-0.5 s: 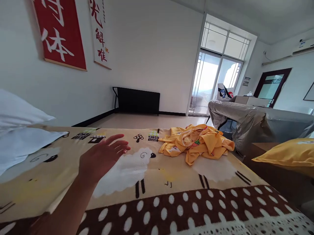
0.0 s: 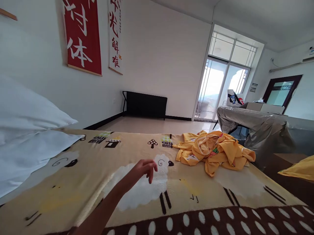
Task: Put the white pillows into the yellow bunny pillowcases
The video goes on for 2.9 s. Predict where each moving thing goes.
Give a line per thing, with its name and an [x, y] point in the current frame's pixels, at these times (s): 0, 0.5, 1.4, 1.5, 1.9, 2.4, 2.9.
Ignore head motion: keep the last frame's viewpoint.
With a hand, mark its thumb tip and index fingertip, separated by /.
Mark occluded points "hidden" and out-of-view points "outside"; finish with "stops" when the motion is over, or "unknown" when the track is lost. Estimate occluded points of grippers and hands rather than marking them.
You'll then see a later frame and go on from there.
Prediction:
yellow bunny pillowcase: [218, 151] [225, 152] [254, 155] [268, 163] outside [283, 192] outside
left hand: [156, 168]/[156, 174] [121, 192]/[113, 204] [157, 202]/[156, 197] [189, 209]/[184, 192] outside/[272, 180] [211, 155]/[211, 156] [261, 177]/[239, 149]

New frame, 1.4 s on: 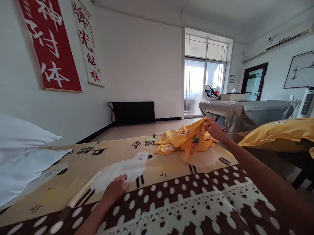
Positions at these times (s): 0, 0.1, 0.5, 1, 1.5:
yellow bunny pillowcase: [194, 137] [195, 140] [189, 144] [177, 152] [163, 172]
left hand: [128, 183]/[129, 180] [149, 181]/[149, 173] [211, 176]/[190, 149] [137, 140]/[140, 140] [138, 142]/[143, 133]
right hand: [205, 125]/[203, 119] [203, 124]/[201, 116] [186, 125]/[182, 105] [220, 124]/[207, 123] [201, 128]/[200, 131]

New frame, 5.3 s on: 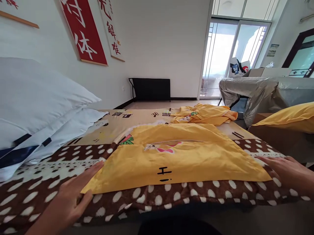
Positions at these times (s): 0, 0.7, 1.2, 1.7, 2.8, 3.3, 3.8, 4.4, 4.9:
left hand: [94, 184]/[106, 165] [126, 159]/[124, 152] [117, 161]/[116, 156] [135, 159]/[136, 154] [161, 180]/[167, 173] [105, 196]/[112, 188] [165, 140]/[165, 134] [140, 131]/[138, 129] [171, 130]/[170, 128]

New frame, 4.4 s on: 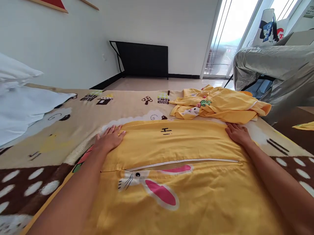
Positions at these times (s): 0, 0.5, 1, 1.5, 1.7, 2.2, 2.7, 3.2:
left hand: [121, 131]/[118, 125] [171, 131]/[170, 126] [146, 134]/[147, 126] [145, 142]/[144, 136] [155, 145]/[154, 138] [177, 170]/[177, 154] [172, 163]/[174, 149] [185, 178]/[186, 159]
right hand: [228, 127]/[228, 122] [179, 131]/[176, 129] [212, 137]/[207, 132] [205, 165]/[196, 153] [210, 152]/[204, 144] [217, 143]/[211, 136] [188, 214]/[176, 186] outside/[173, 202]

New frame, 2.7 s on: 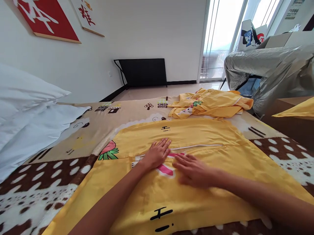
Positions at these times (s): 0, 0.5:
left hand: [170, 149]/[171, 141] [179, 159]/[180, 147]
right hand: [180, 178]/[172, 163] [177, 184]/[169, 170]

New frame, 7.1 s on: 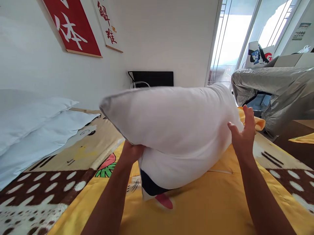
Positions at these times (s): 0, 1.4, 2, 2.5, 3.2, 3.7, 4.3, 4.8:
white pillow with navy trim: hidden [200, 134] [211, 149] [204, 134] [200, 127] stops
right hand: [230, 124]/[242, 109] [157, 180]/[154, 155] [171, 185]/[158, 177] [168, 165]/[159, 156] [169, 150]/[161, 140] [169, 149]/[160, 140] [165, 150]/[159, 141] [162, 149]/[160, 141]

